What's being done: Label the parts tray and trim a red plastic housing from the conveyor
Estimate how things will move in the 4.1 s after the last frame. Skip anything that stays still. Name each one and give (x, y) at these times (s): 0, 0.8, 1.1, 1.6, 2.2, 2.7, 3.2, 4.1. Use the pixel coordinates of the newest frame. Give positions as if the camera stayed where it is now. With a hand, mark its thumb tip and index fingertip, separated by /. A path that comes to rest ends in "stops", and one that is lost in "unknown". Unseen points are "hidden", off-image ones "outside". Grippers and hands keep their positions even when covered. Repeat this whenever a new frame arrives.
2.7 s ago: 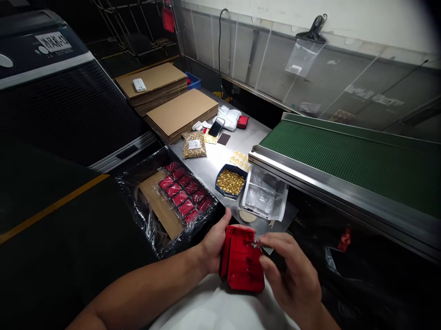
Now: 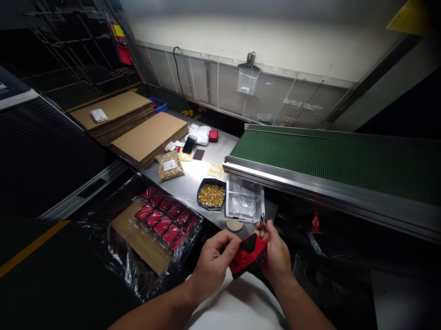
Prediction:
red plastic housing with black trim: (247, 254) (245, 252) (251, 240) (250, 256) (246, 258) (234, 245) (235, 254) (252, 260)
small metal trimming clippers: (263, 224) (254, 225) (268, 213) (264, 224) (283, 233) (296, 227) (256, 237) hidden
left hand: (238, 242)/(240, 251) (240, 233)/(238, 247) (251, 252)/(244, 241) (247, 241)/(245, 237) (249, 258)/(246, 226) (240, 271)/(232, 221) (240, 287)/(232, 225) (249, 294)/(246, 227)
right hand: (268, 220)/(258, 226) (258, 218)/(251, 225) (274, 208)/(263, 216) (269, 227)/(259, 231) (289, 242)/(276, 230) (291, 237)/(286, 229) (252, 238)/(256, 238) (269, 235)/(257, 238)

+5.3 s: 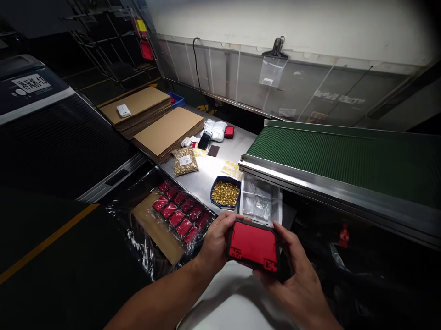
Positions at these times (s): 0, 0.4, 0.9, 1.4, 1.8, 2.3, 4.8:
red plastic housing with black trim: (253, 246) (250, 243) (240, 238) (235, 241) (234, 247) (235, 250) (198, 254)
left hand: (234, 215)/(242, 220) (230, 210)/(242, 216) (217, 210)/(256, 222) (209, 214)/(240, 212) (209, 217)/(244, 217) (214, 219)/(242, 218) (197, 231)/(206, 239)
right hand: (259, 267)/(276, 226) (259, 264)/(271, 226) (264, 230)/(230, 261) (255, 253)/(261, 269) (267, 268)/(273, 279) (292, 273)/(295, 282) (250, 201)/(252, 206)

